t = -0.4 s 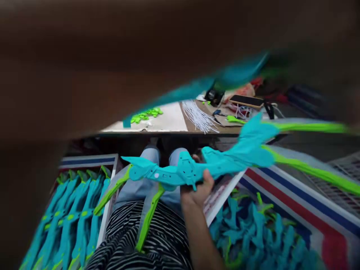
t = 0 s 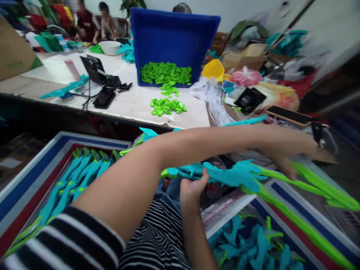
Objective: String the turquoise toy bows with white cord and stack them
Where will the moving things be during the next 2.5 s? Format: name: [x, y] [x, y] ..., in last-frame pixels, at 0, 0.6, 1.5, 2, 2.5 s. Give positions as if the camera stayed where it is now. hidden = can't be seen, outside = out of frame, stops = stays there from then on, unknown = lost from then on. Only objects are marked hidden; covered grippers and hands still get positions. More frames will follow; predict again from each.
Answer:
pair of turquoise toy bows with green tips: [194, 179] [173, 183] [167, 201] [171, 206] [171, 206]

